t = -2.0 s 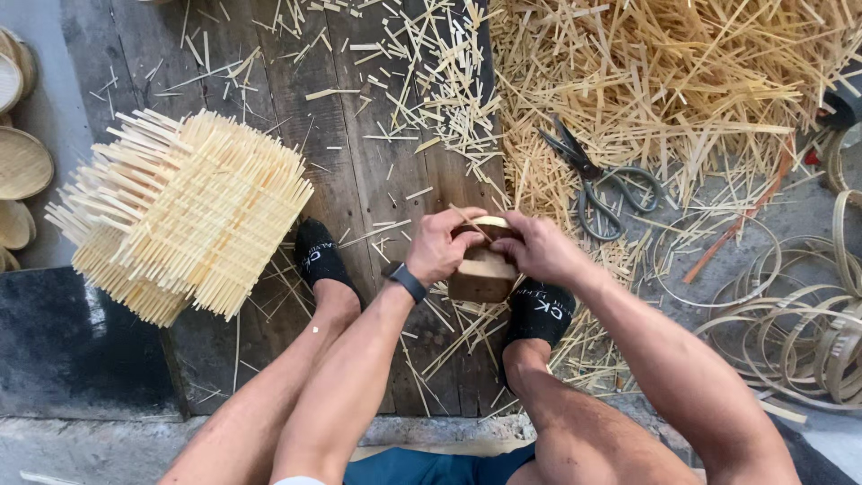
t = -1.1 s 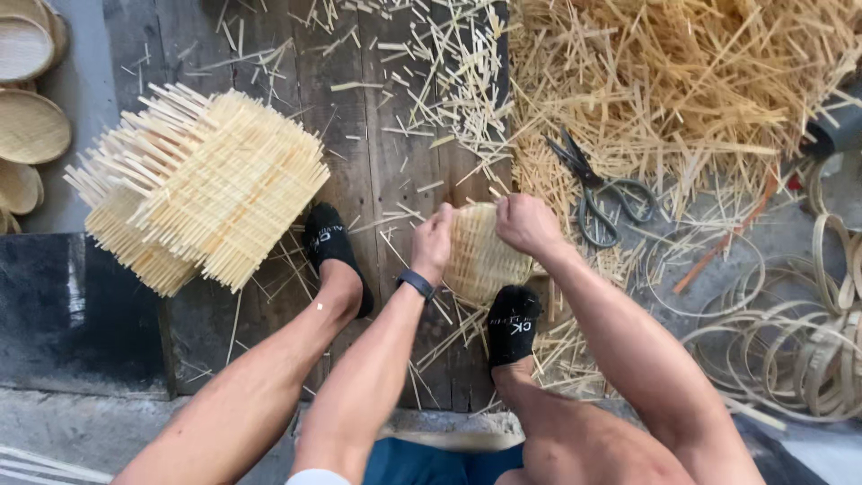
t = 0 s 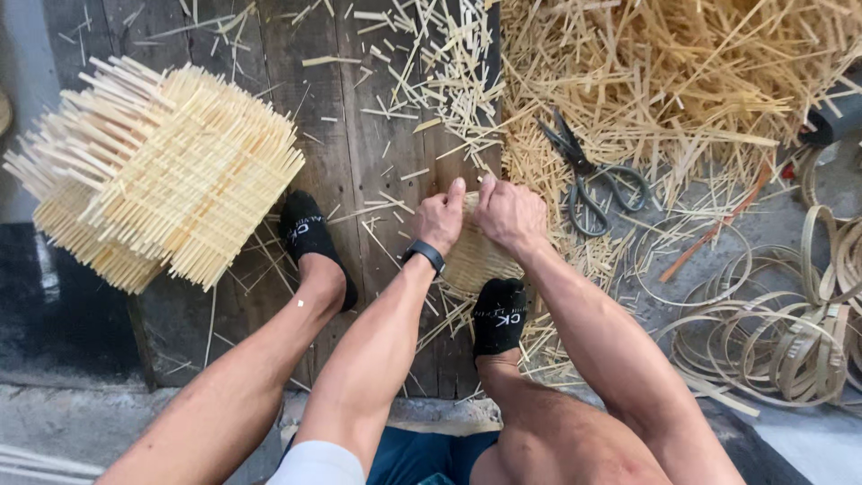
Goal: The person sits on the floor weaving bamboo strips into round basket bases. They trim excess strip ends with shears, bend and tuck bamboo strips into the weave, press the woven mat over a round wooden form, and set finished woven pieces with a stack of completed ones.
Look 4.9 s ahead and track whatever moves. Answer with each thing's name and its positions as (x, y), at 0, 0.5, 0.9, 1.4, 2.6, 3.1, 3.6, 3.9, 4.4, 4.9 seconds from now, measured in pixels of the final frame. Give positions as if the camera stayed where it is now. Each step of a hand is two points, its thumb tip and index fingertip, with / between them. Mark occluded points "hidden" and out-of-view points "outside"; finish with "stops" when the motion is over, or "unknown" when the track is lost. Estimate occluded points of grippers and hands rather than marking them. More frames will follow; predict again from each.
round woven bamboo tray: (474, 245) (481, 236) (489, 238) (435, 223) hidden hidden hidden hidden hidden hidden
round wooden form with block handle: hidden hidden hidden (456, 227) (553, 205) (447, 192) (463, 172) (460, 178) stops
woven bamboo mat: (195, 175) (195, 175) (195, 175) (195, 175) (195, 175) (195, 175) (195, 175) (195, 175) (190, 137) (185, 130)
left hand: (460, 182)/(455, 207) (487, 215)/(478, 189) (494, 216)/(480, 184) (414, 202)/(425, 181) (404, 15)/(417, 45) (406, 170)/(393, 157) (411, 221)/(422, 208) (365, 176)/(367, 189) (267, 181)/(256, 173) (230, 163)/(217, 152)
right hand: (485, 179)/(494, 210) (478, 243)/(516, 206) (482, 242)/(520, 211) (456, 267)/(486, 232) (568, 207)/(569, 185) (480, 191)/(475, 187) (498, 201)/(495, 215) stops

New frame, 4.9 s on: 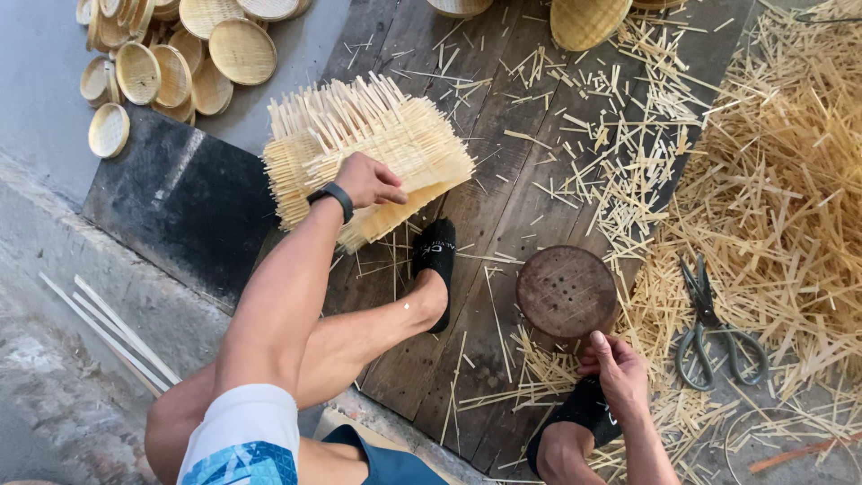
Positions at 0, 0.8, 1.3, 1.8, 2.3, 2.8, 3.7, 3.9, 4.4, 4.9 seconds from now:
woven bamboo mat: (393, 162) (574, 308) (582, 309) (564, 304) (568, 302) (562, 302) (568, 308) stops
thin bamboo hoop: (785, 454) (785, 454) (785, 454) (785, 454) (785, 454) (785, 454) (785, 454) (785, 454) outside (807, 465)
left hand: (404, 197)/(397, 184) (549, 355)/(571, 348) (570, 326)/(584, 317) (512, 286)/(509, 280) (535, 341)/(572, 309) (536, 355)/(569, 312) (587, 362)/(607, 323) (591, 377)/(606, 349) (620, 401)/(632, 380) (771, 418)/(775, 405)
right hand: (598, 337)/(589, 340) (604, 327)/(608, 322) (647, 331)/(667, 324) (604, 327)/(610, 317) (604, 325)/(612, 323) (648, 381)/(653, 373) outside outside outside (793, 468)/(823, 442)

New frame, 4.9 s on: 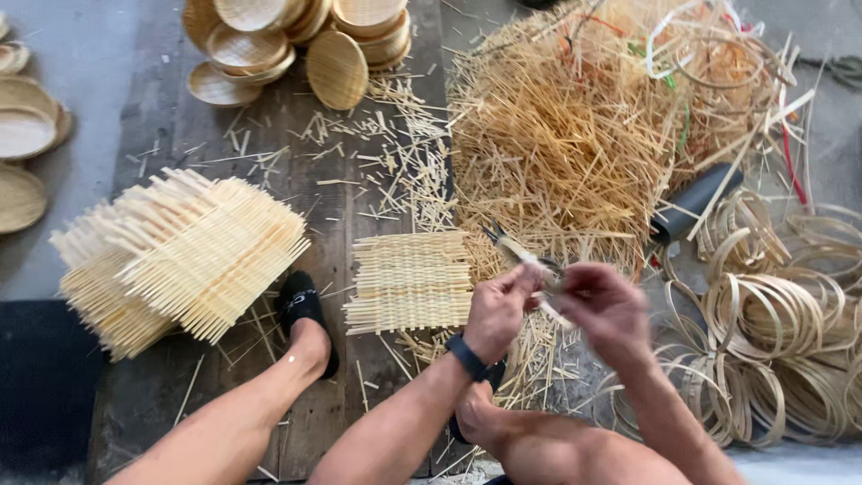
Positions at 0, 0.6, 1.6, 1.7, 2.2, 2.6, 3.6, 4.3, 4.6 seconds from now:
thin bamboo hoop: (536, 276) (440, 338) (391, 282) (391, 289) (402, 276) (405, 281) (408, 281) (407, 275) (406, 267)
left hand: (536, 275)/(539, 269) (405, 228)/(429, 282) (365, 231)/(371, 252) (370, 234)/(372, 255) (366, 247)/(369, 252) (379, 279)/(373, 269) (381, 279)/(374, 278) (411, 246)/(411, 239) (415, 246)/(418, 244)
right hand: (561, 298)/(565, 275) (431, 285)/(426, 276) (448, 227)/(447, 248) (446, 235)/(453, 255) (453, 262)/(456, 257) (451, 272)/(454, 266) (452, 268)/(457, 266) (406, 329)/(403, 272) (402, 321)/(397, 276)

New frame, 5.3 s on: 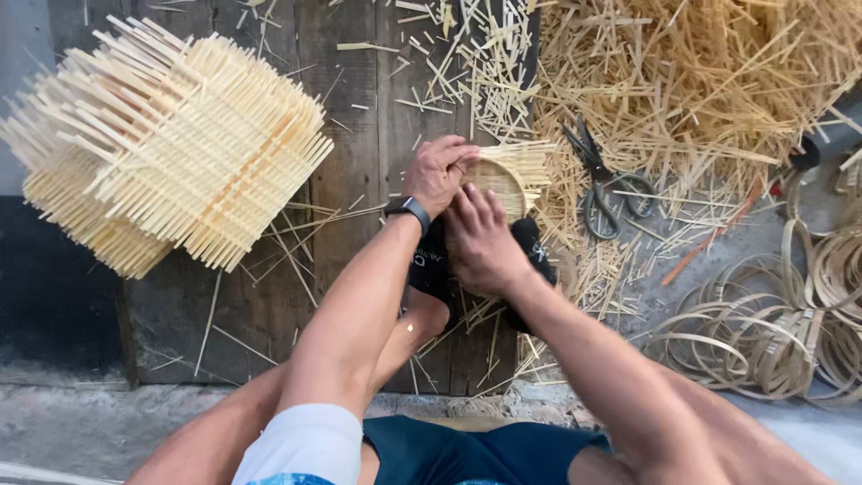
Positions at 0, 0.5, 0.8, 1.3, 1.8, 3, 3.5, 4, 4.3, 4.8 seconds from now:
round wooden form with block handle: hidden hidden hidden (476, 208) (477, 211) (493, 206) (491, 218) (487, 218) stops
woven bamboo mat: (488, 195) (474, 211) (503, 180) (491, 202) (491, 202) (499, 200) (500, 211) stops
thin bamboo hoop: (478, 202) (471, 213) (489, 174) hidden hidden hidden hidden hidden hidden hidden
large metal shears: (602, 178) (602, 178) (602, 178) (592, 182) (587, 255) (551, 217) (555, 212) (548, 204) (543, 197) (539, 194)
left hand: (473, 158)/(478, 149) (472, 149)/(467, 150) (482, 193)/(476, 177) (490, 242)/(459, 186) (490, 243)/(491, 182) (513, 239)/(500, 188) (491, 248)/(506, 203) (482, 246)/(502, 199) (499, 234)/(470, 181) (494, 235)/(474, 178)
right hand: (458, 250)/(452, 202) (492, 149)/(492, 169) (647, 197)/(661, 201) (596, 214)/(622, 181) (589, 268)/(600, 269) (557, 242)/(591, 221) (572, 216)/(583, 205) (570, 213)/(582, 202) (557, 219)/(583, 194) (554, 212)/(572, 190)

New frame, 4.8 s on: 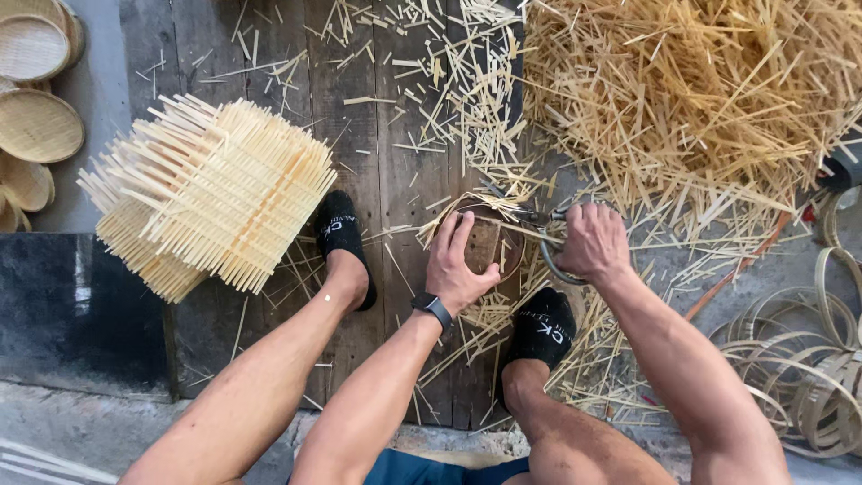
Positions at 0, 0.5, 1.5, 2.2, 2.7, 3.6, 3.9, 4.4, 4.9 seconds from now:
round wooden form with block handle: (482, 244) (484, 249) (476, 241) (478, 239) (474, 241) (472, 246) (472, 251) (488, 264) (484, 260)
woven bamboo mat: (481, 240) (484, 243) (477, 237) (478, 236) (474, 238) (472, 244) (473, 247) (489, 261) (484, 258)
thin bamboo hoop: hidden hidden hidden hidden hidden (472, 245) (473, 248) (488, 262) (484, 258)
large metal shears: (545, 225) (545, 226) (559, 235) (551, 236) (565, 233) (562, 225) (613, 209) stops
left hand: (492, 266)/(468, 211) (482, 273)/(491, 217) (489, 269)/(499, 232) (500, 263)/(465, 208) (479, 272)/(484, 212) (461, 275)/(496, 239) (458, 207)/(447, 201) (482, 211)/(472, 204) (447, 243)/(440, 242)
right hand: (562, 243)/(581, 220) (566, 249)/(591, 217) (583, 240)/(595, 233) (559, 252)/(586, 228) (580, 240)/(592, 228) (581, 243)/(595, 241) (600, 240)/(614, 224) (523, 251)/(527, 249) (524, 262)/(525, 265)

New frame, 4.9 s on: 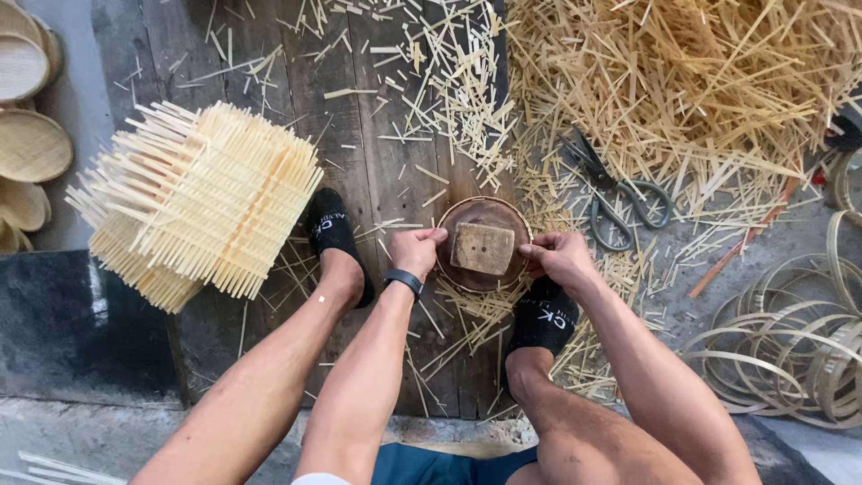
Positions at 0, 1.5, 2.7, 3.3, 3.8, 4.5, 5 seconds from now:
round wooden form with block handle: (482, 245) (521, 242) (468, 218) hidden hidden hidden hidden
woven bamboo mat: (482, 244) (488, 217) hidden hidden hidden hidden hidden
thin bamboo hoop: (482, 244) (488, 217) hidden hidden hidden hidden hidden
woven bamboo mat: (229, 198) (229, 198) (229, 198) (441, 198) (469, 229) (448, 248) (448, 248)
bunch of thin bamboo hoops: (761, 353) (761, 353) (761, 353) (761, 353) (761, 353) (810, 394) (805, 280)
left hand: (443, 231)/(436, 230) (476, 200)/(488, 189) (319, 167)/(309, 156) (460, 259)/(472, 232) (416, 232)/(412, 221) (379, 245)/(342, 225) (316, 225)/(271, 210)
right hand: (523, 245)/(524, 247) (552, 236)/(528, 224) (510, 231)/(501, 232) (550, 204)/(526, 203) (515, 230)/(519, 218) (739, 373)/(742, 320) (837, 242)/outside

